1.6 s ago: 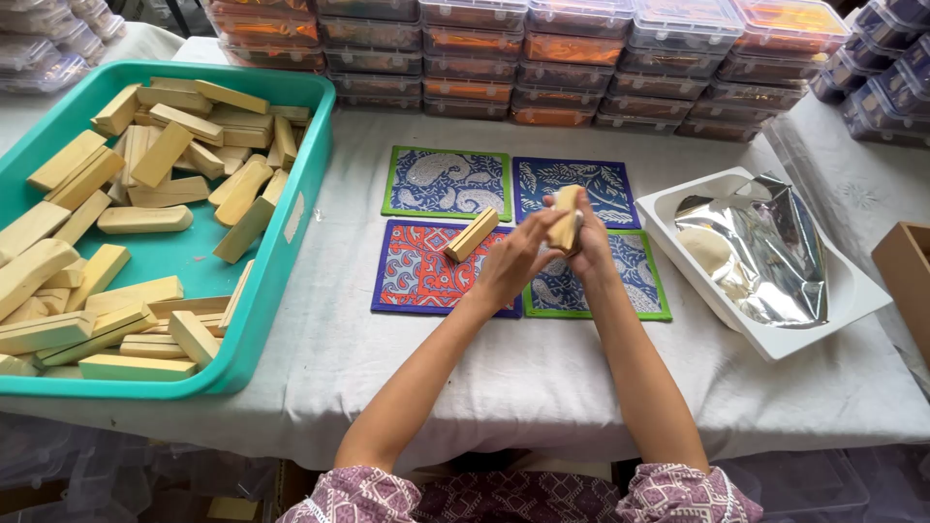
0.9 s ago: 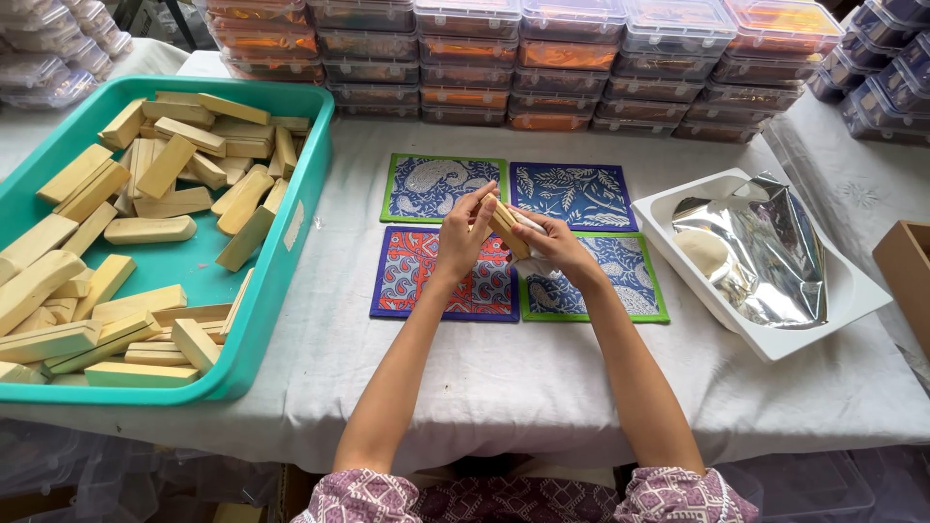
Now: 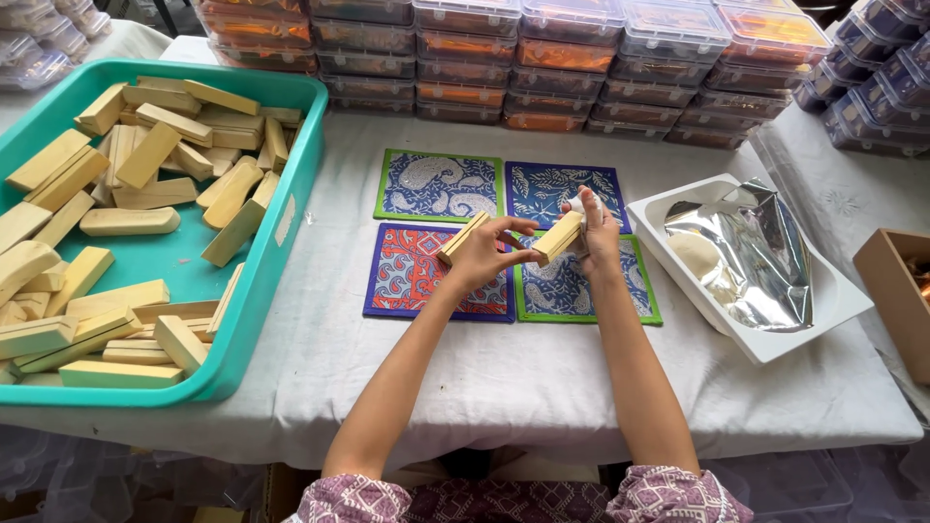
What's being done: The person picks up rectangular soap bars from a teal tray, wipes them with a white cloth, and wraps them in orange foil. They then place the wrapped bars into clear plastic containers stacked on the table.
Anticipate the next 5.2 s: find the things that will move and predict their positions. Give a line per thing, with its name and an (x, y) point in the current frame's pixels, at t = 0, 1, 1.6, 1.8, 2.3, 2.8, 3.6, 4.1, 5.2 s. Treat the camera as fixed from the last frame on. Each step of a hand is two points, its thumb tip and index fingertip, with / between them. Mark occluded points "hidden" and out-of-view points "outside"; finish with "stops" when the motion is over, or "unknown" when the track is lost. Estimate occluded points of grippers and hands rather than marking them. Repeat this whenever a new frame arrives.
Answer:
pale yellow soap bar: (558, 237) (512, 214) (524, 206) (567, 224) (518, 190) (561, 214) (523, 220) (533, 215) (532, 182)
pale yellow soap bar: (462, 237) (462, 237) (462, 237) (462, 237) (462, 237) (462, 237) (462, 237) hidden (480, 228)
white wiping cloth: (586, 215) (534, 240) (559, 202) (593, 208) (536, 215) (591, 206) (537, 230) (552, 213) (548, 211)
left hand: (539, 260)/(538, 226) (520, 259)/(483, 170) (523, 230)/(492, 191) (539, 247)/(540, 235) (525, 234)/(468, 165) (532, 235)/(538, 208) (541, 259)/(508, 178) (522, 228)/(503, 215) (499, 237)/(475, 209)
right hand: (587, 190)/(579, 187) (512, 230)/(514, 196) (547, 200)/(544, 182) (587, 191)/(583, 181) (523, 210)/(520, 189) (588, 184)/(582, 173) (521, 215)/(514, 197) (583, 186)/(543, 184) (529, 205)/(545, 174)

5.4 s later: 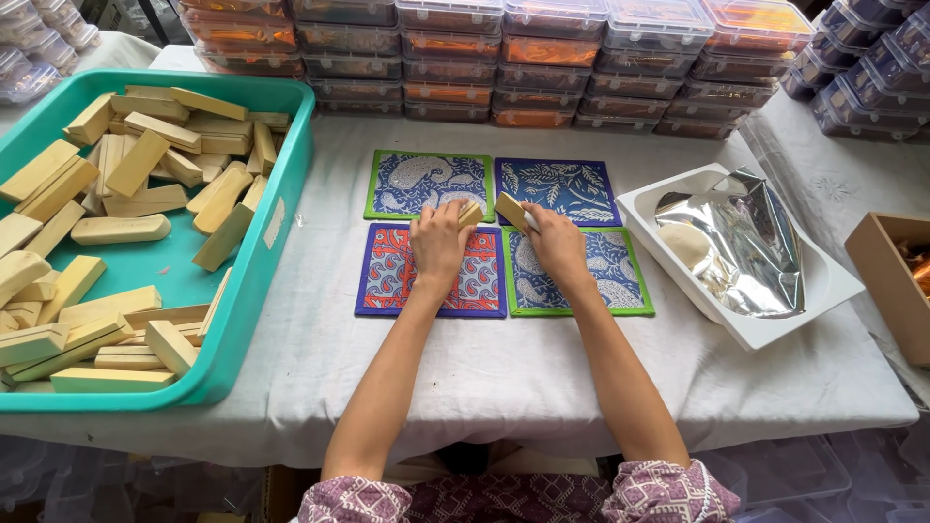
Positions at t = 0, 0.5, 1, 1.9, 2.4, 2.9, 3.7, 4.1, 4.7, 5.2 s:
pale yellow soap bar: (513, 212) hidden hidden (506, 237) (506, 237) (506, 237) (506, 237) (506, 237) (506, 237) (511, 217)
pale yellow soap bar: (466, 218) (516, 202) (508, 184) (531, 215) (526, 198) (517, 226) (521, 194) (498, 204) (539, 212) (496, 203)
white wiping cloth: (530, 222) (531, 216) (525, 225) (565, 223) (538, 220) (540, 219) (538, 223) (538, 217) (558, 199) (524, 209)
left hand: (475, 231)/(461, 200) (493, 207)/(492, 205) (512, 228)/(503, 197) (520, 231)/(511, 213) (528, 241)/(499, 215) (511, 220)/(501, 200) (531, 235)/(505, 186) (505, 210)/(475, 166) (539, 256)/(507, 185) (518, 237)/(471, 179)
right hand: (524, 223)/(524, 202) (525, 194)/(535, 167) (512, 208)/(508, 196) (570, 185)/(557, 185) (527, 198)/(531, 192) (555, 193)/(534, 207) (544, 193)/(517, 194) (527, 202)/(518, 209) (557, 189)/(531, 194) (513, 201)/(513, 207)

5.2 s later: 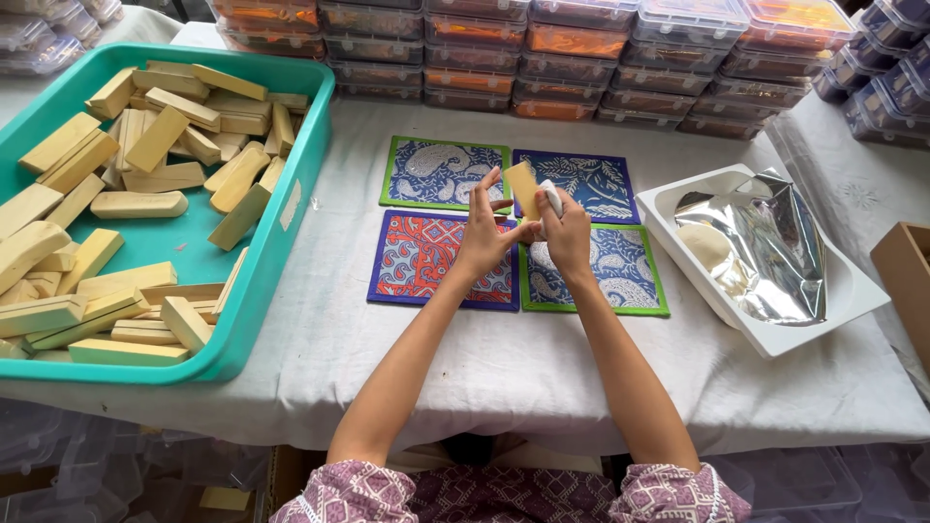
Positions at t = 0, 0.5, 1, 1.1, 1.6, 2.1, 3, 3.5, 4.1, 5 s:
pale yellow soap bar: (543, 207) (542, 195) (541, 209) (540, 212) (545, 199) (546, 201) (548, 209) (574, 182) (532, 207) (521, 213)
pale yellow soap bar: (525, 192) (521, 227) (524, 233) (524, 233) (524, 233) (524, 235) (508, 233) (493, 199) (518, 206) (521, 222)
white wiping cloth: (551, 199) (554, 198) (530, 198) (499, 176) (333, 179) stops
left hand: (541, 227)/(496, 166) (520, 229)/(512, 188) (537, 222)/(526, 177) (507, 197)/(491, 176) (390, 187)/(376, 172) (516, 241)/(520, 213) (508, 223)/(502, 214) (501, 207)/(488, 192) (521, 208)/(506, 175) (510, 233)/(515, 196)
right hand: (538, 190)/(537, 196) (536, 190)/(542, 187) (563, 189)/(539, 164) (556, 192)/(542, 160) (542, 201)/(555, 180) (540, 221)/(547, 201) (544, 218)/(552, 193) (570, 194)/(586, 175) (530, 205)/(535, 184) (540, 219)/(541, 202)

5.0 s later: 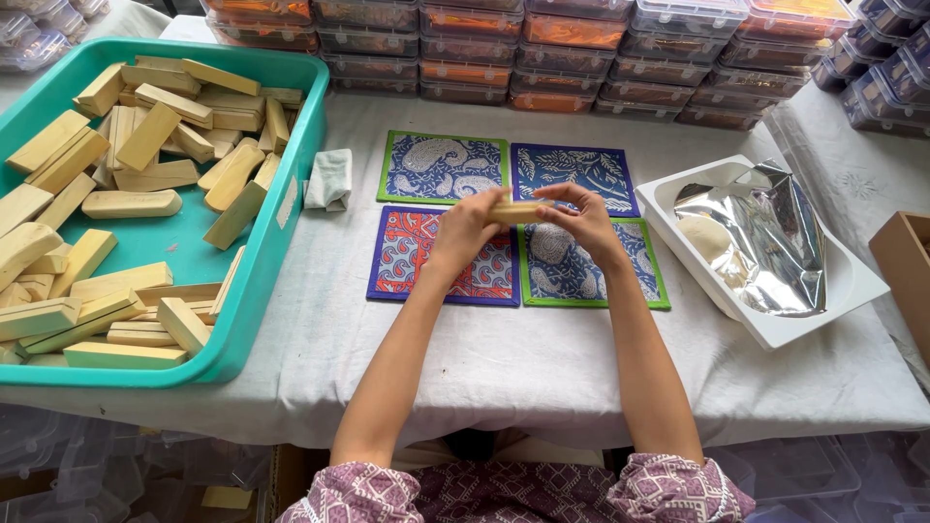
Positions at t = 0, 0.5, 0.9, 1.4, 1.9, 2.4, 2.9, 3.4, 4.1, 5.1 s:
left hand: (505, 228)/(510, 190) (496, 232)/(495, 197) (493, 224)/(497, 189) (493, 220)/(495, 190) (495, 228)/(494, 195) (496, 229)/(499, 197) (496, 230)/(497, 198) (496, 233)/(495, 189) (501, 229)/(499, 197) (493, 195)/(485, 196)
right hand: (535, 212)/(536, 196) (532, 234)/(529, 200) (538, 231)/(535, 202) (539, 231)/(534, 200) (539, 239)/(535, 204) (540, 235)/(537, 203) (538, 236)/(540, 197) (536, 239)/(537, 206) (535, 237)/(538, 205) (789, 173)/(800, 164)

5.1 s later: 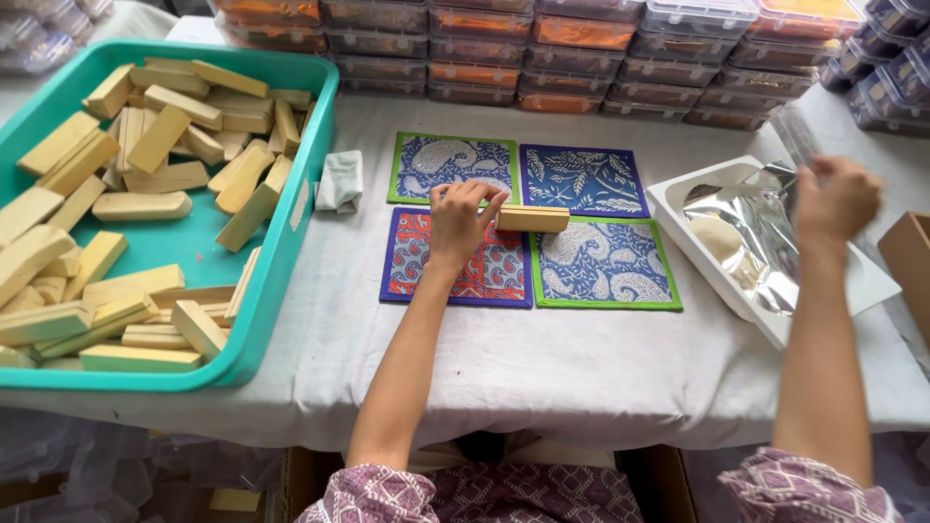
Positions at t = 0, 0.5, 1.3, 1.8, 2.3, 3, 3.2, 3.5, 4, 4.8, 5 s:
right hand: (804, 176)/(815, 166) (793, 224)/(814, 214) (806, 228)/(817, 224) (794, 236)/(805, 231) (787, 235)/(808, 230) (829, 235)/(829, 242) (836, 232)/(835, 242) (771, 238)/(781, 238) (789, 234)/(797, 237) (803, 244)/(821, 220) (799, 230)/(819, 207)

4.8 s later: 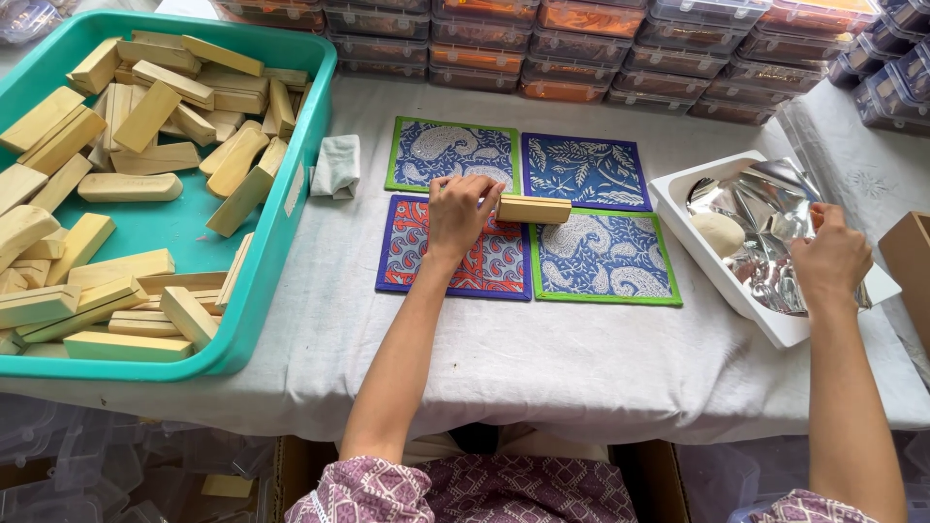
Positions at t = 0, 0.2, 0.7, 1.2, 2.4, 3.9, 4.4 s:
silver and orange foil sheet: (769, 231) (769, 230) (782, 214) (823, 154) (573, 201) (536, 191) (496, 187)
left hand: (502, 186)/(494, 192) (503, 186)/(494, 192) (502, 186)/(494, 189) (502, 182)/(494, 183) (497, 161)/(501, 150) (488, 174)/(457, 144) (444, 172)/(429, 169)
right hand: (800, 238)/(820, 214) (798, 224)/(818, 201) (815, 200)/(847, 172) (839, 125)/(887, 79) (600, 181)/(613, 123) (573, 184)/(594, 141) (557, 230)/(570, 166)

